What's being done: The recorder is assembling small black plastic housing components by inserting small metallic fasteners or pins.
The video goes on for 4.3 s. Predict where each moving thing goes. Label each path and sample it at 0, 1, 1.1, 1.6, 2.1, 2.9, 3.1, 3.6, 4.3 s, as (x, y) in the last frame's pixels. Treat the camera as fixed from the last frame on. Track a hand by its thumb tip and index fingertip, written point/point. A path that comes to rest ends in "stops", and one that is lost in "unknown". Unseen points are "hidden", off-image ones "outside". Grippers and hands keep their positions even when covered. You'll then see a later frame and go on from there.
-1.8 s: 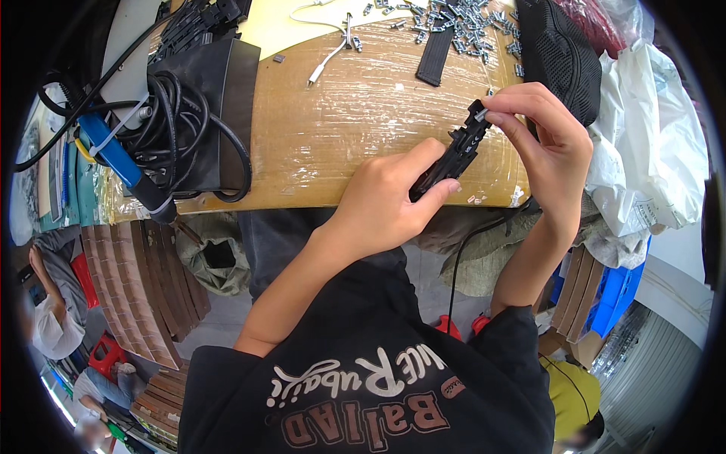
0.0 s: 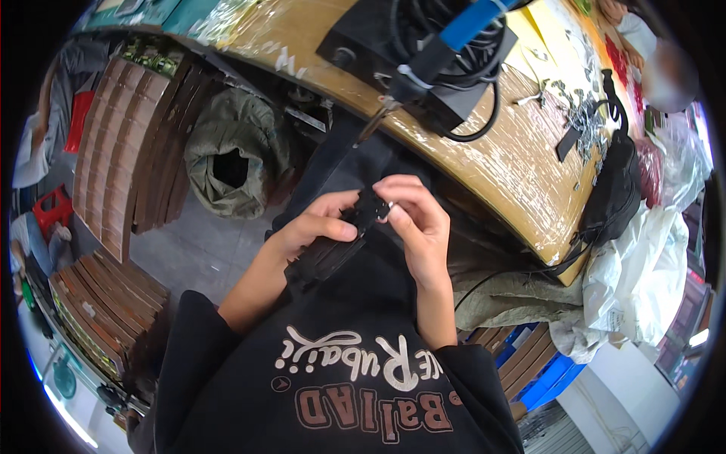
black plastic toy car chassis: (338, 241) (345, 204) (345, 201) (346, 193) (342, 195) (386, 199) (432, 219) (541, 333) hidden
small silver pin: (389, 205) (367, 140) (366, 139) (368, 130) (363, 131) hidden hidden hidden hidden
left hand: (356, 229)/(382, 210) (357, 189)/(357, 160) (356, 189)/(356, 159) unknown
right hand: (389, 212)/(384, 195) (358, 222)/(365, 198) (356, 220)/(363, 197) (358, 211)/(363, 189) (356, 213)/(360, 191) (395, 210)/(400, 205) (432, 226)/(440, 228) (532, 330)/(531, 338) (473, 254)/(475, 251)

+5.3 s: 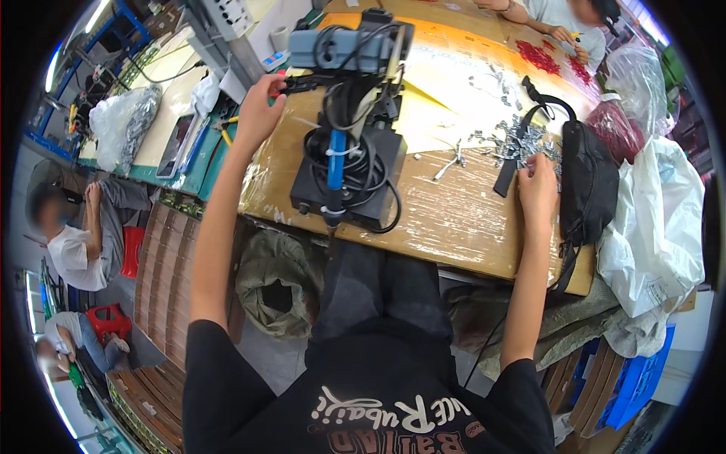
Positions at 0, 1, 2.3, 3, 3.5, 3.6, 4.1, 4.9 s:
black plastic toy car chassis: (299, 84) (240, 71) (478, 240) (470, 230) (463, 235) stops
small silver pin: hidden hidden (513, 204) (512, 228) (507, 250) (507, 251) (498, 251) (496, 252)
left hand: (281, 93)/(277, 76) (248, 73)/(238, 61) (486, 227)/(478, 219) (488, 225)/(463, 206) (468, 231)/(451, 210) (464, 229)/(450, 208) (456, 231)/(445, 207) (456, 237)/(443, 222)
right hand: (528, 170)/(532, 164) (512, 183)/(521, 180) (510, 211)/(515, 191) (513, 233)/(517, 226) (504, 257)/(512, 252) (505, 258)/(512, 253) (499, 256)/(504, 255) (498, 257)/(503, 255)

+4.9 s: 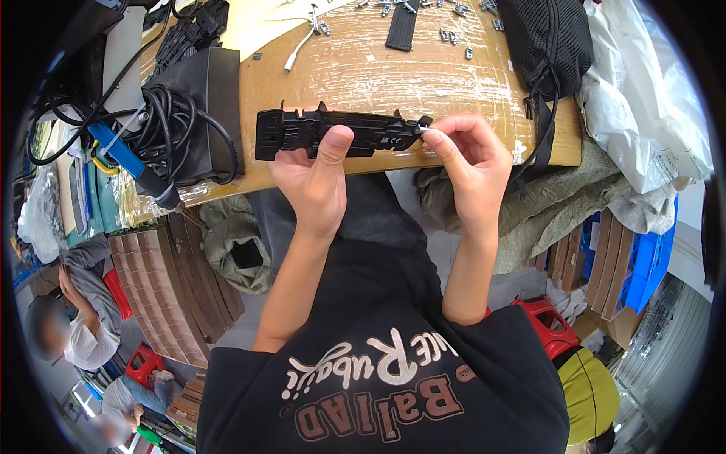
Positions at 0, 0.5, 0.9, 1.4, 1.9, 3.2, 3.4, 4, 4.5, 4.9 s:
black plastic toy car chassis: (343, 132) (354, 142) (294, 314) (269, 267) (265, 257) (263, 253) (316, 219) (587, 229) hidden hidden
small silver pin: (423, 129) (429, 133) (322, 264) (235, 227) (229, 214) (226, 212) hidden hidden hidden hidden
green woven sack: (533, 213) (533, 213) (533, 213) (533, 213) (533, 213) (533, 213) (533, 213) (533, 213) (538, 209) (557, 226)
left hand: (334, 133)/(309, 118) (377, 171)/(337, 125) (286, 275)/(329, 277) (253, 249)/(249, 241) (245, 242)/(241, 236) (245, 234)/(240, 225) (300, 221)/(297, 206) (311, 203)/(313, 194) (320, 208)/(323, 200) (319, 209)/(323, 201)
right hand: (427, 136)/(436, 131) (433, 136)/(430, 124) (330, 253)/(318, 247) (285, 272)/(284, 254) (281, 259)/(280, 242) (277, 256)/(278, 242) (337, 226)/(342, 215) (576, 228)/(581, 233) (513, 230)/(528, 226) (554, 287)/(560, 289)

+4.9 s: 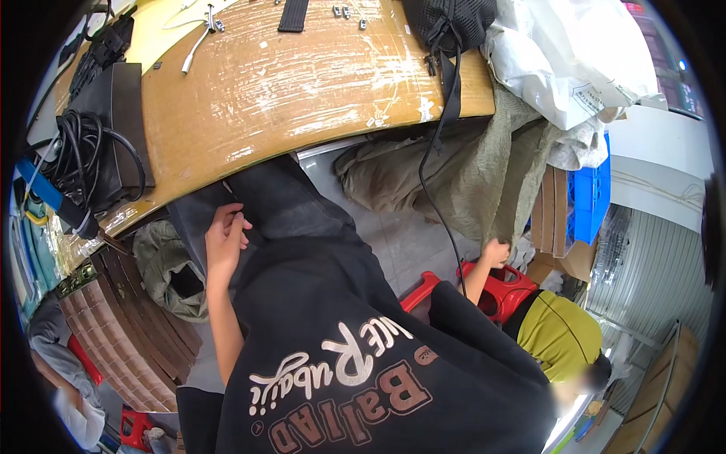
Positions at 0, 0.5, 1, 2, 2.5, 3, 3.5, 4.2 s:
black plastic toy car chassis: hidden hidden hidden hidden hidden (80, 352) (264, 72) (275, 66)
small silver pin: hidden hidden hidden hidden hidden hidden outside (309, 21)
green woven sack: (482, 182) (467, 166) stops
left hand: (239, 215)/(242, 207) (223, 221)/(225, 213) (31, 238)/(34, 231) (43, 151)/(46, 148) unknown
right hand: (495, 239)/(502, 240) (366, 208)/(364, 206) outside outside outside outside outside (313, 32)/(314, 24)

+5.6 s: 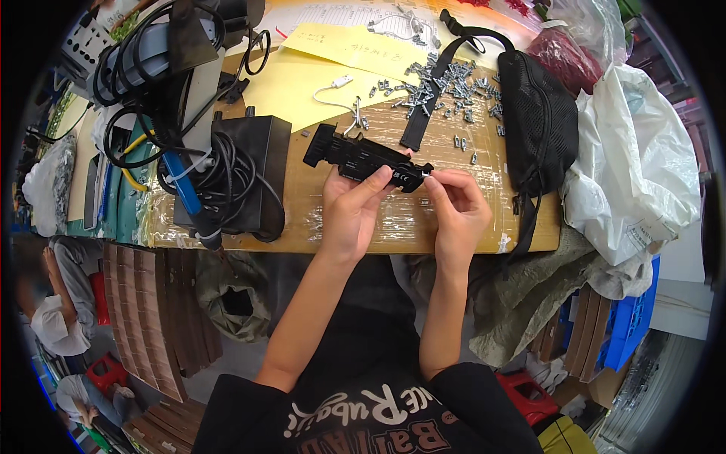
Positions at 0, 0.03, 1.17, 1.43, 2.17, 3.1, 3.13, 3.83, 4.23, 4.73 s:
black plastic toy car chassis: (368, 159) (368, 160) (355, 323) (299, 338) (272, 313) (267, 309) (267, 309) (268, 305) (365, 298) (546, 309)
small silver pin: (427, 175) (427, 175) (323, 273) (304, 292) (253, 265) (247, 261) (247, 261) (250, 258) hidden hidden
left hand: (384, 168)/(386, 148) (384, 168)/(387, 149) (339, 321)/(363, 309) (297, 310)/(305, 298) (265, 292)/(256, 283) (261, 288)/(250, 279) (261, 288)/(250, 279) (263, 283)/(252, 275) (327, 298)/(329, 284) (330, 283)/(328, 277)
right hand: (427, 183)/(434, 177) (428, 183)/(435, 177) (374, 310)/(368, 307) (310, 293)/(299, 280) (290, 332)/(294, 303) (284, 327)/(288, 300) (284, 327)/(288, 300) (285, 322)/(288, 296) (379, 302)/(374, 296) (535, 317)/(545, 318)

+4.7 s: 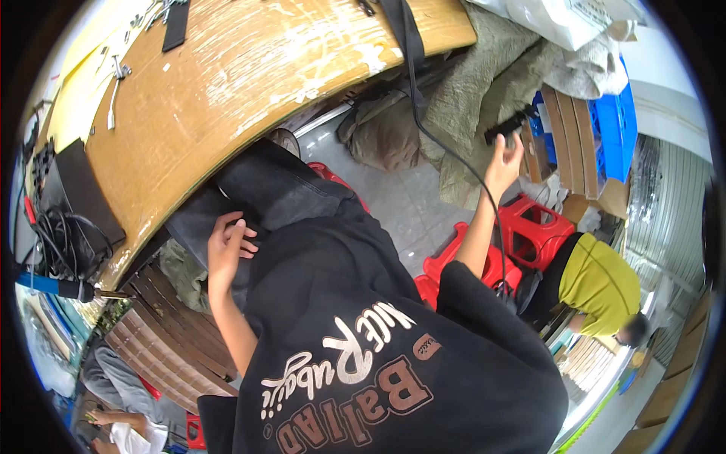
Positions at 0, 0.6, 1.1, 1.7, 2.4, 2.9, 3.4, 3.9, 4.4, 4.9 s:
black plastic toy car chassis: hidden hidden (36, 241) hidden (155, 81) (130, 96) (138, 92) (142, 99) (142, 107) (221, 129)
small silver pin: hidden hidden outside (280, 24) (234, 31) (226, 32) (222, 36) (227, 34) (233, 32) hidden
left hand: (241, 221)/(242, 215) (236, 222)/(239, 217) (78, 319)/(85, 310) (35, 250)/(30, 269) (194, 88)/(171, 96) (156, 75)/(160, 59) (168, 79)/(163, 54) (176, 82)/(161, 64) (183, 90)/(148, 92) (173, 69)/(208, 53)
right hand: (501, 138)/(515, 135) (399, 170)/(402, 169) outside (283, 28)/(284, 21) (232, 28)/(235, 18) (227, 31)/(240, 18) (219, 42)/(233, 21) unknown

